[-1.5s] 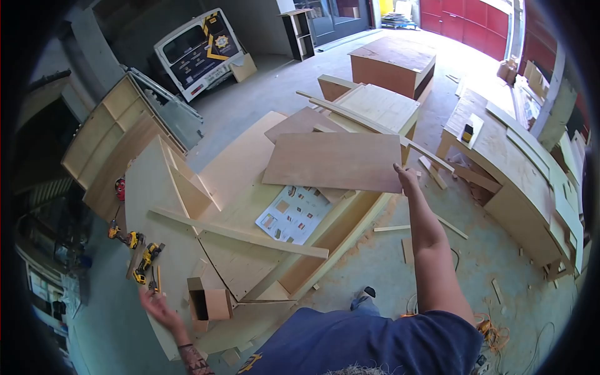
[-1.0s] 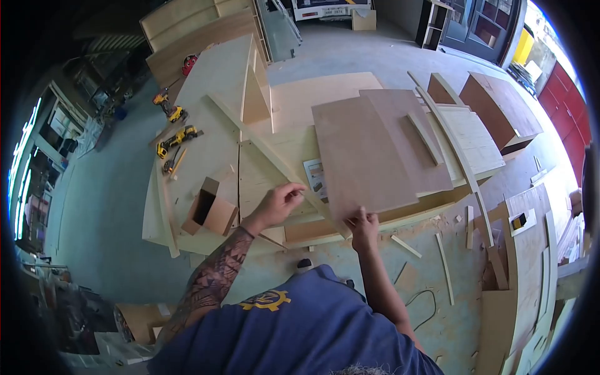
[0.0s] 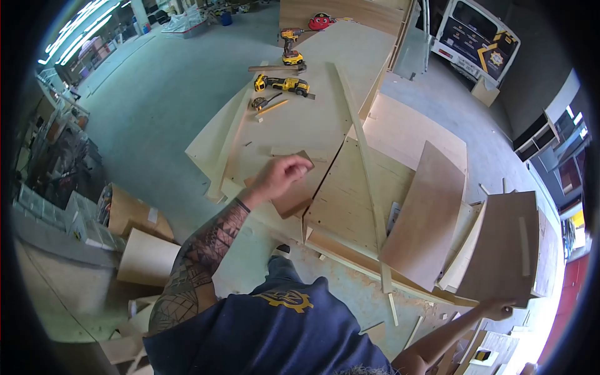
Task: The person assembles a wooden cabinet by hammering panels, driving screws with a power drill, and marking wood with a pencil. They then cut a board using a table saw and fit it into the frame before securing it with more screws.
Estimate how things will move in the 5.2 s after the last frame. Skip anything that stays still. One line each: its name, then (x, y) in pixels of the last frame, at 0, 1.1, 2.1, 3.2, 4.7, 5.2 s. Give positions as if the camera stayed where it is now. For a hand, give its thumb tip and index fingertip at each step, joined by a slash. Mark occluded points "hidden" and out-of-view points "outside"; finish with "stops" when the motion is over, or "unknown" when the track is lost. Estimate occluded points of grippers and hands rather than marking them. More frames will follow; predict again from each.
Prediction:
plywood panel with small scuff marks: (504, 248) (332, 178) (226, 90) (157, 67) (177, 72) (235, 115)
short pale wood strip: (524, 247) (358, 149) (253, 130) (287, 124) (289, 106) (289, 106)
wooden-handled claw hammer: (278, 67) (278, 67) (287, 69) (196, 40) (234, 112) (257, 128)
left hand: (304, 171)/(308, 168) (244, 129)/(238, 115) (268, 75)/(272, 66) (176, 48)/(184, 53) (216, 116)/(223, 114) (244, 126)/(255, 120)
right hand: (515, 299)/(507, 304) (250, 293)/(275, 296) (201, 174)/(209, 184) (215, 146)/(219, 146) (214, 145)/(222, 149) (150, 198)/(171, 207)

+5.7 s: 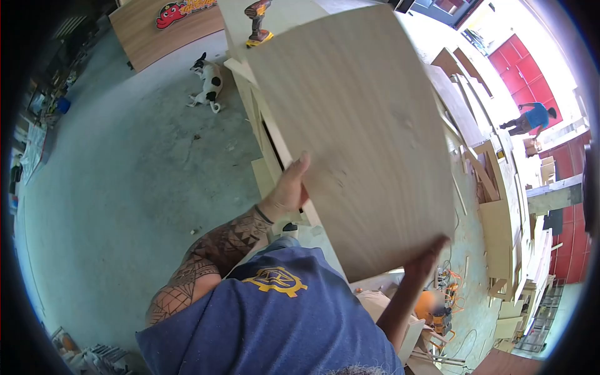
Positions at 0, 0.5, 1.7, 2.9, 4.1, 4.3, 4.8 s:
plywood panel with small scuff marks: (361, 145) (199, 177) (258, 163) (259, 151) (264, 162) (265, 163) (273, 172)
left hand: (303, 150)/(332, 152) (153, 159)/(165, 156) (250, 157)/(253, 157) (264, 127)/(265, 136) (191, 212)/(191, 216) (210, 220)/(210, 221) (276, 168)/(281, 163)
right hand: (447, 241)/(434, 224) (265, 223)/(259, 223) (291, 226)/(289, 224) (295, 209)/(317, 198) (298, 211)/(317, 198) (298, 212)/(318, 198) (298, 219)/(320, 200)

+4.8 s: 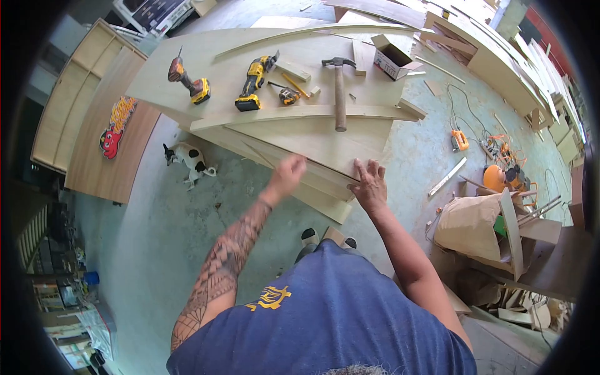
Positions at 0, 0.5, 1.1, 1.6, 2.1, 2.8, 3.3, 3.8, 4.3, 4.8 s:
plywood panel with small scuff marks: (305, 172) (322, 173) (322, 173) (316, 173) (311, 171) (267, 160) (273, 159) (298, 178) (321, 184) (328, 186)
yellow pencil: (295, 85) (293, 79) (291, 72) (234, 118) (236, 198) (214, 175) (224, 159) (258, 171) (255, 193) (243, 187)
left hand: (305, 166)/(304, 160) (317, 90)/(309, 88) (297, 79)/(293, 84) (249, 126)/(250, 127) (250, 184)/(256, 181) (216, 160)/(221, 156) (233, 150)/(237, 148) (274, 172)/(282, 170) (273, 195)/(280, 191) (261, 190)/(266, 186)
right hand: (354, 189)/(358, 161) (359, 185)/(356, 161) (361, 181)/(356, 162) (361, 179)/(358, 161) (351, 182)/(359, 160) (311, 167)/(298, 145) (306, 161)/(299, 140) (305, 160)/(307, 139) stops

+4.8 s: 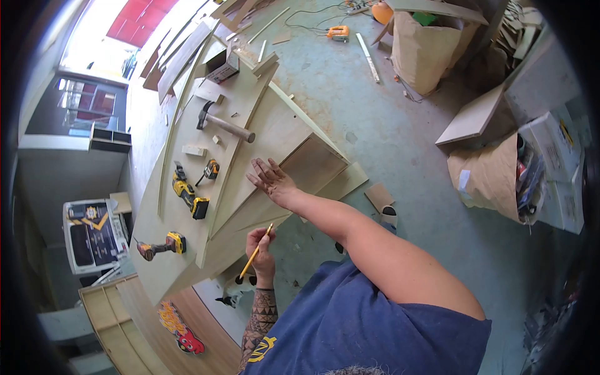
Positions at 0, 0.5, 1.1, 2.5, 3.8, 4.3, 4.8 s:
plywood panel with small scuff marks: (300, 173) (309, 171) (310, 169) (309, 171) (319, 173) (315, 203) (410, 98)
yellow pencil: (256, 251) (290, 123) (313, 108) (309, 124) (248, 175) (275, 259) (380, 176)
left hand: (265, 237)/(265, 231) (307, 130)/(304, 130) (327, 119)/(316, 125) (322, 130)/(315, 133) (259, 162)/(257, 164) (284, 252)/(283, 243) (389, 167)/(388, 149)
right hand: (264, 185)/(248, 173) (261, 183)/(250, 170) (265, 172)/(251, 163) (266, 171)/(254, 164) (272, 187)/(260, 174) (311, 225)/(304, 219) (418, 88)/(425, 83)

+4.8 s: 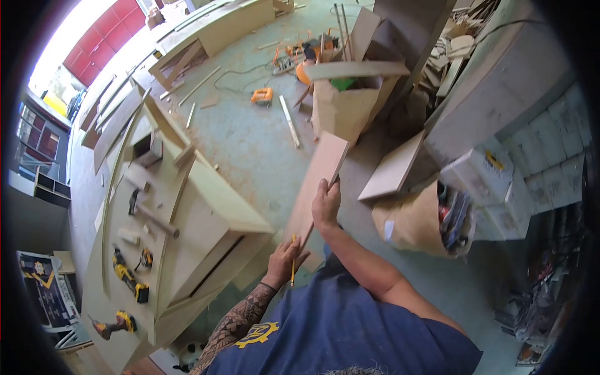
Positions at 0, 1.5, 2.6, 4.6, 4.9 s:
plywood panel with small scuff marks: (316, 187) (184, 57) (229, 19) outside outside
yellow pencil: (293, 262) (143, 42) (177, 54) hidden hidden
left hand: (301, 253)/(298, 238) (154, 28)/(154, 27) (175, 57)/(176, 58) outside outside
right hand: (322, 180)/(331, 171) (196, 37)/(198, 38) (240, 9)/(244, 11) outside outside

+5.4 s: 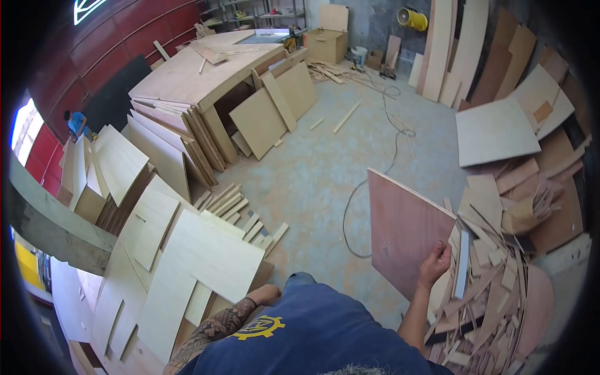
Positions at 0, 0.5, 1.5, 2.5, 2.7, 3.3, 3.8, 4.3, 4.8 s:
plywood panel with small scuff marks: (405, 230) (418, 116) (316, 50) (296, 39) (295, 39) (290, 39) stops
left hand: (282, 300)/(277, 300) (314, 158)/(302, 163) (307, 60)/(310, 65) (296, 42)/(291, 44) (295, 42)/(291, 43) (293, 42)/(289, 44) stops
right hand: (441, 242)/(436, 248) (459, 126)/(459, 129) outside/(341, 5) (330, 35)/(329, 38) (321, 37)/(322, 40) (311, 39)/(309, 43) (300, 39)/(296, 41) stops

